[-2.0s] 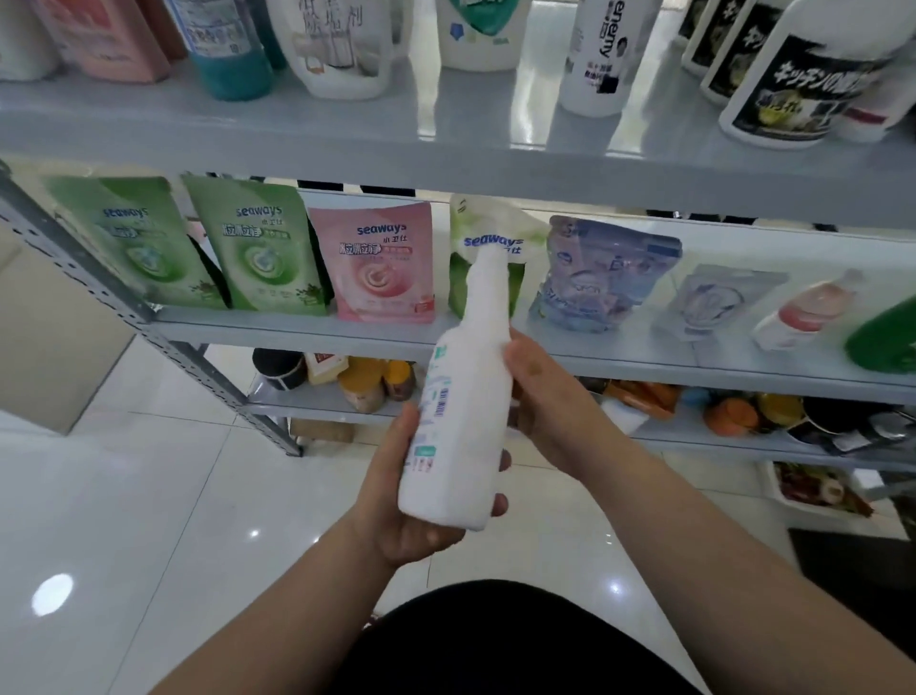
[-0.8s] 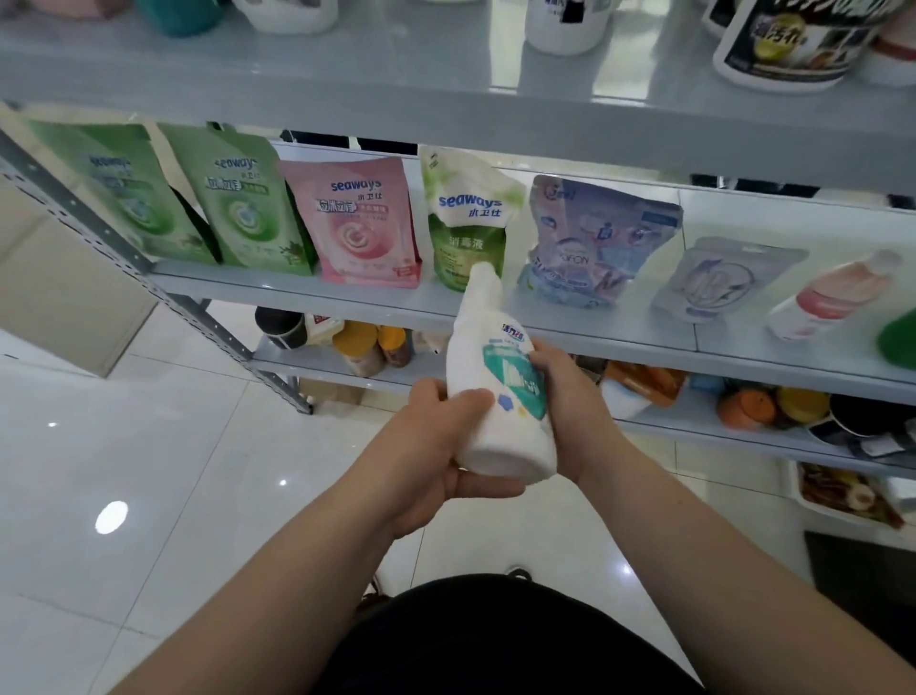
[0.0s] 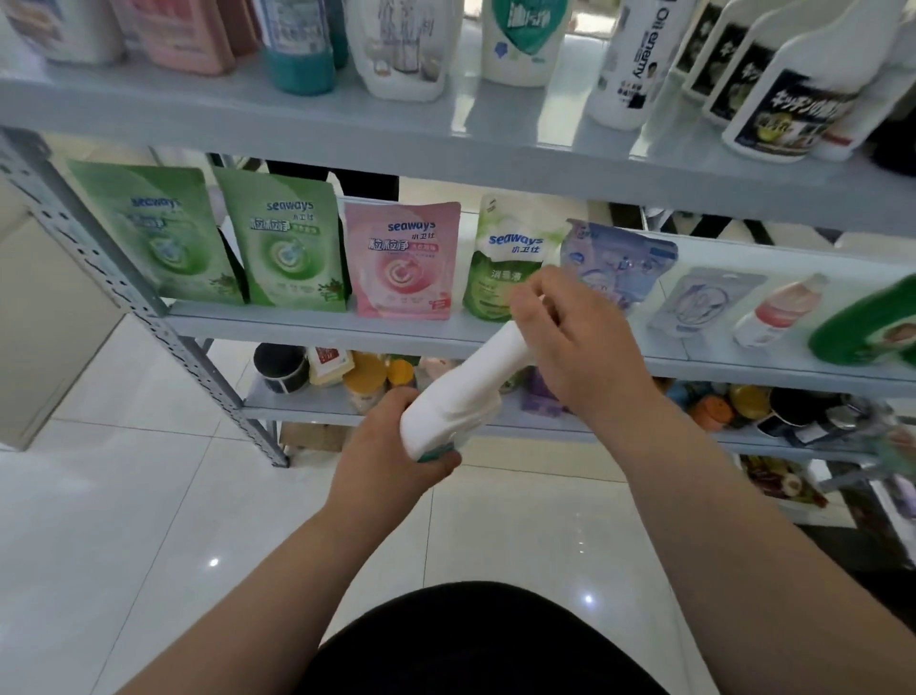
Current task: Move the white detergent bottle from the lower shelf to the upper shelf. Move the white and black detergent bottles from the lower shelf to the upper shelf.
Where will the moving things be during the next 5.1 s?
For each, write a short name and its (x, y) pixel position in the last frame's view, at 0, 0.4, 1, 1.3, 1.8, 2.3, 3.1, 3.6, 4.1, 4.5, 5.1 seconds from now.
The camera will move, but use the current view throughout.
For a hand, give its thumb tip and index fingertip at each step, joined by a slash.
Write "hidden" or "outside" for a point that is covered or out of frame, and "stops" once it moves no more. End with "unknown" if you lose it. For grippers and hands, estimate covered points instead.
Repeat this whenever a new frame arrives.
white bottle with teal shield label: (465, 394) (411, 419) (400, 366) (444, 219) outside outside outside outside stops
slim white Oil enemy bottle: (640, 57) (640, 57) (640, 57) (640, 57) (640, 57) (640, 57) (640, 57) (640, 57) outside (686, 25) (643, 209)
left hand: (463, 457)/(433, 403) (405, 492)/(393, 415) (415, 428)/(390, 368) (394, 227)/(421, 239) (468, 64)/(474, 73) (466, 188)/(447, 131) (465, 185)/(449, 129) (517, 177)/(486, 146) (658, 84)/(610, 38) (682, 105)/(649, 46) (633, 229)/(684, 240)
right hand: (509, 290)/(512, 311) (448, 326)/(468, 352) (424, 291)/(432, 310) (464, 233)/(466, 207) outside (528, 5)/outside (534, 19)/outside (657, 167)/(657, 156) (648, 212)/(664, 160) (693, 165)/(692, 124) (662, 259)/(683, 180)

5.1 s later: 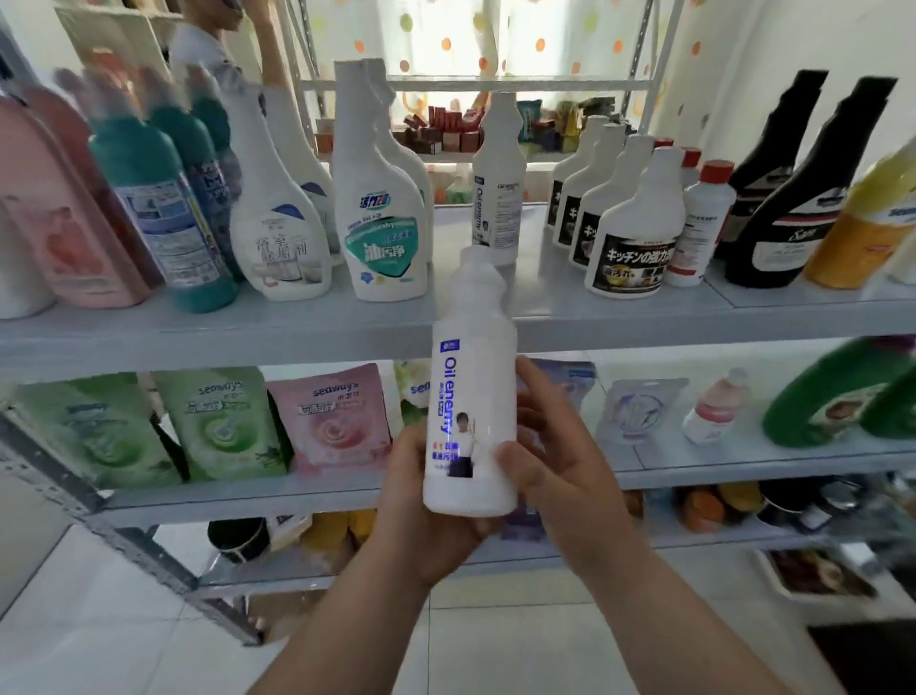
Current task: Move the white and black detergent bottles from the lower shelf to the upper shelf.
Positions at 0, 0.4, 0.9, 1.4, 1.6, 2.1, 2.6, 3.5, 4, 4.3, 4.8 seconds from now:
slim white Oil enemy bottle: (472, 394) (481, 430) (482, 470) (550, 468) (570, 483) (546, 491) (526, 516) (463, 481) (521, 322) (586, 245) (572, 225)
left hand: (462, 417)/(520, 414) (437, 499)/(443, 433) (455, 474)/(463, 436) (518, 463)/(538, 449) (532, 484)/(538, 436) (583, 557)/(537, 495) (524, 584)/(483, 497) (473, 516)/(444, 473) (484, 389)/(498, 316) (514, 234)/(487, 190) (523, 240)/(473, 189)
right hand: (491, 444)/(506, 361) (457, 463)/(474, 417) (499, 463)/(493, 412) (545, 455)/(552, 386) (575, 447)/(546, 449) (562, 485)/(543, 438) (562, 431)/(581, 458) (487, 417)/(487, 367) (530, 381)/(540, 291) (570, 297)/(620, 218) (557, 272)/(612, 201)

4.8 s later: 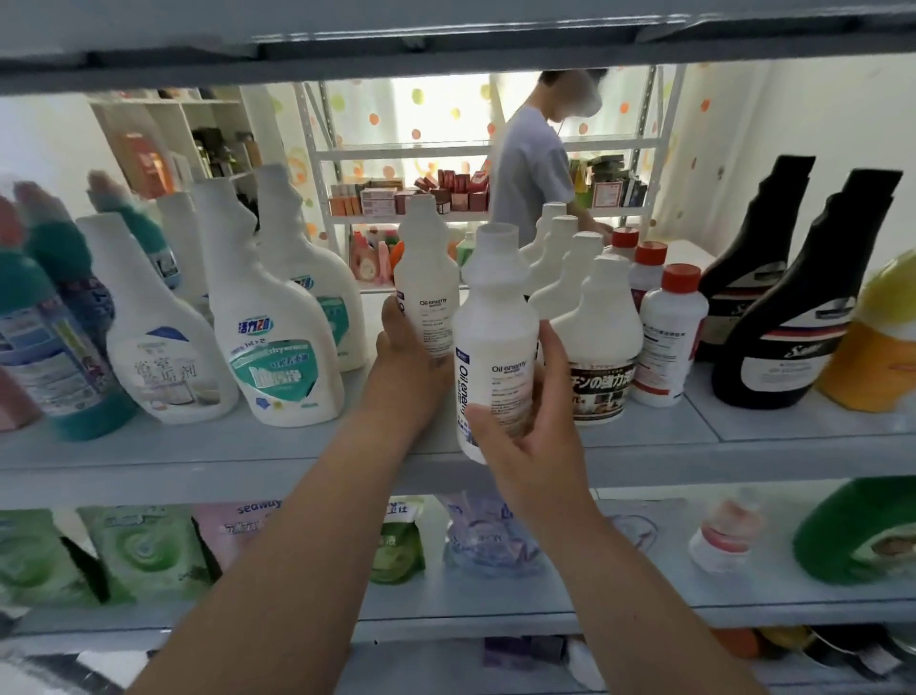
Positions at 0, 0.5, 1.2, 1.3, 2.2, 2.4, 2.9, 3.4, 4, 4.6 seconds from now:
slim white Oil enemy bottle: (495, 348) (477, 333) (441, 292) stops
slim white Oil enemy bottle: (426, 284) (390, 343) (391, 340) (390, 345) outside outside outside outside outside outside
left hand: (458, 349)/(401, 291) (421, 425)/(363, 367) (415, 425)/(373, 370) (413, 432)/(375, 374) outside outside outside outside outside outside
right hand: (473, 409)/(539, 323) (446, 386)/(499, 315) (438, 421)/(444, 414) (435, 450)/(443, 429) outside/(493, 690) outside outside/(584, 666) outside/(441, 647) outside/(290, 690) outside

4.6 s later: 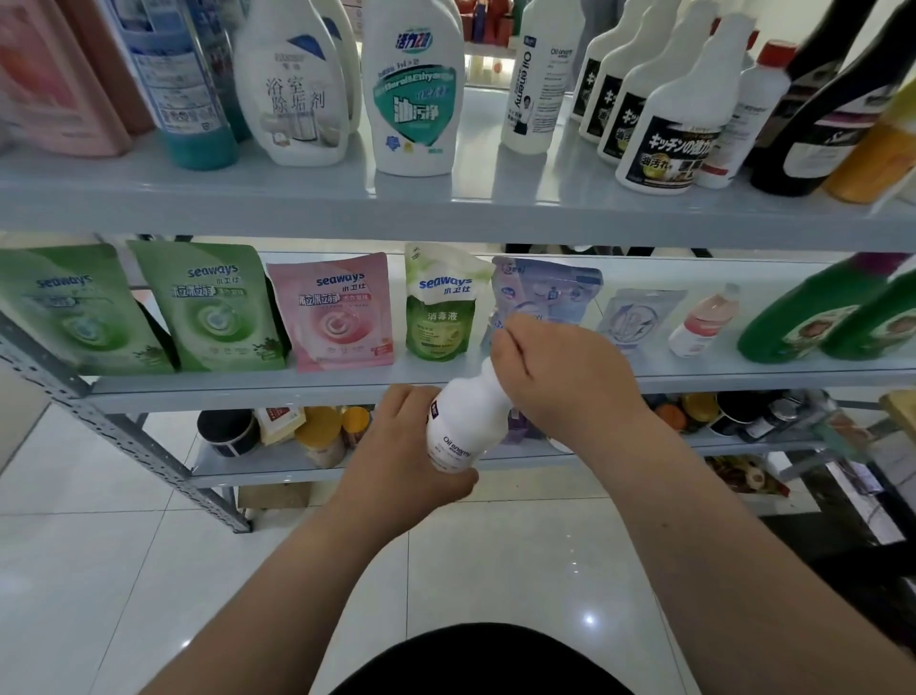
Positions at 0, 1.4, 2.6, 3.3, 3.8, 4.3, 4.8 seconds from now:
slim white Oil enemy bottle: (469, 413) (582, 73) (556, 82) stops
squat white bottle with black label: (683, 118) (683, 118) (683, 118) (677, 123) (732, 143) (687, 280) (692, 354)
left hand: (471, 475)/(455, 398) (525, 213)/(505, 200) (515, 238)/(494, 210) (684, 153)/(634, 120) (753, 170)/(691, 141) (663, 274)/(628, 284) (708, 401)/(651, 340)
right hand: (503, 325)/(514, 346) (556, 129)/(599, 59) (583, 221)/(577, 201) (739, 200)/(744, 213) (753, 215)/(742, 192) (717, 278)/(691, 264) (714, 333)/(652, 324)

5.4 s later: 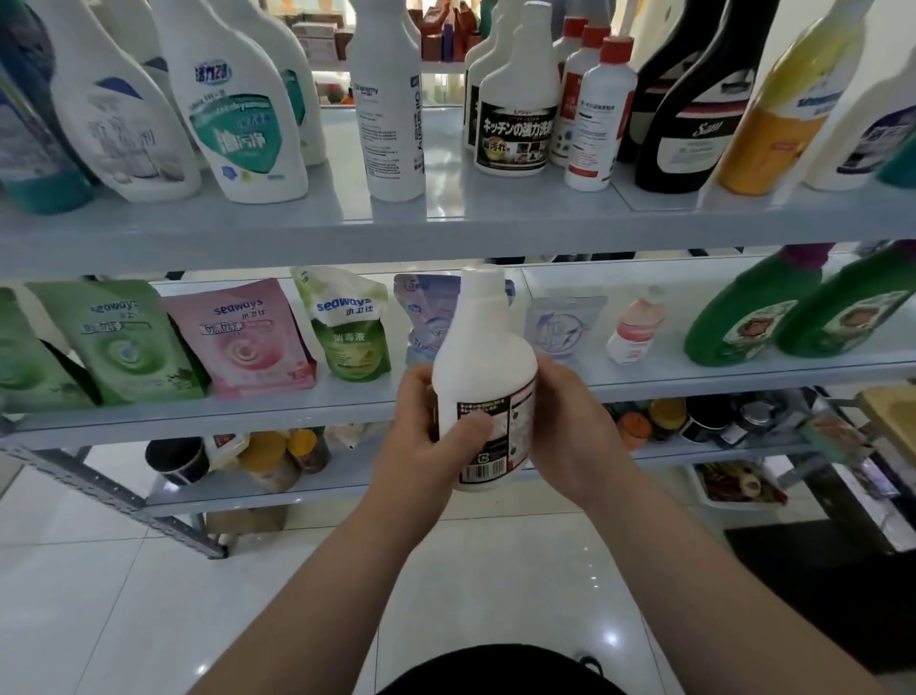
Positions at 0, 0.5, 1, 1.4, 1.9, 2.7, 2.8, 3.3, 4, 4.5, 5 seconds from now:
squat white bottle with black label: (485, 387) (562, 374) (563, 368) (566, 365) (499, 400) (416, 396) (418, 351) (578, 129) (601, 121) (535, 128) (484, 112)
squat white bottle with black label: (518, 100) (518, 100) (518, 100) (518, 100) (518, 100) (518, 100) (518, 100) (518, 100) (503, 126) (449, 171) (414, 221)
left hand: (487, 422)/(467, 368) (536, 372)/(596, 390) (541, 362)/(580, 379) (556, 349)/(557, 365) (516, 444)/(469, 379) (446, 445)/(406, 365) (444, 393)/(409, 324) (505, 126)/(509, 87) (537, 147)/(484, 95) (489, 208)/(437, 114) (445, 242)/(399, 176)
right hand: (527, 352)/(487, 343) (580, 321)/(520, 349) (585, 307)/(568, 297) (567, 338)/(558, 295) (511, 326)/(536, 356) (429, 310)/(435, 315) (439, 296)/(443, 267) (586, 112)/(626, 67) (592, 127)/(641, 64) (526, 128)/(564, 72) (486, 119)/(476, 77)

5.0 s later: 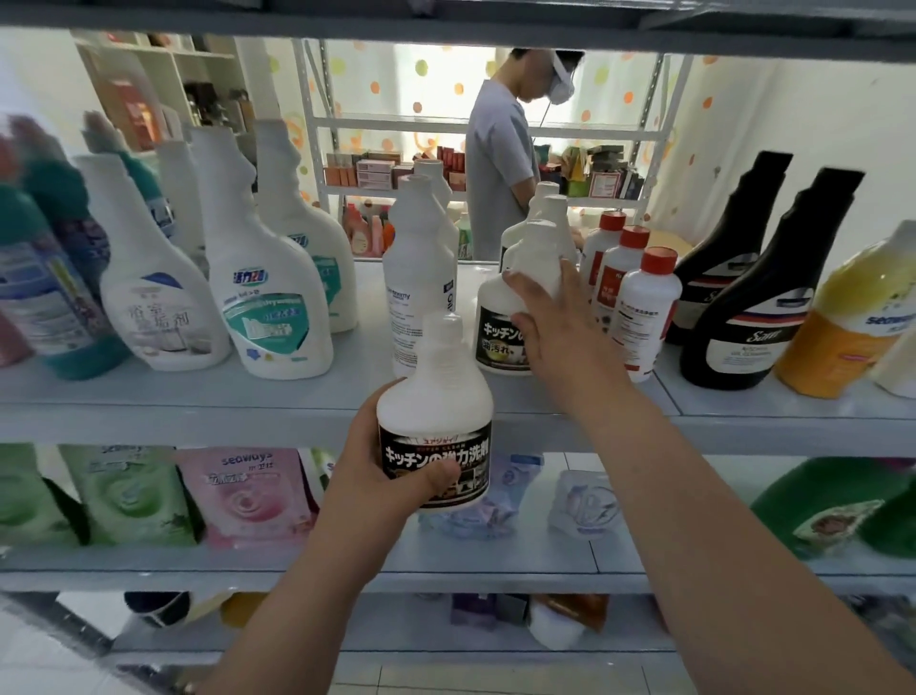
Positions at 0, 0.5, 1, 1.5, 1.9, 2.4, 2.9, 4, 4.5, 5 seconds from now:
squat white bottle with black label: (435, 423) (455, 488) (508, 622) (611, 652) (653, 627) (676, 652) (628, 663) (650, 643) (585, 645) (522, 675)
left hand: (465, 476)/(421, 390) (454, 540)/(436, 454) (448, 625)/(492, 637) (580, 690)/(558, 600) outside/(620, 580) (630, 627)/(696, 647) (612, 649)/outside outside/(640, 605) outside/(557, 612) outside/(508, 640)
right hand: (519, 314)/(511, 274) (511, 455)/(485, 438) (568, 578)/(502, 568) (659, 667)/(602, 582) (707, 627)/(635, 547) (705, 564)/(659, 614) (652, 574)/(609, 609) (684, 607)/(655, 568) (643, 559)/(638, 588) (558, 592)/(569, 614)

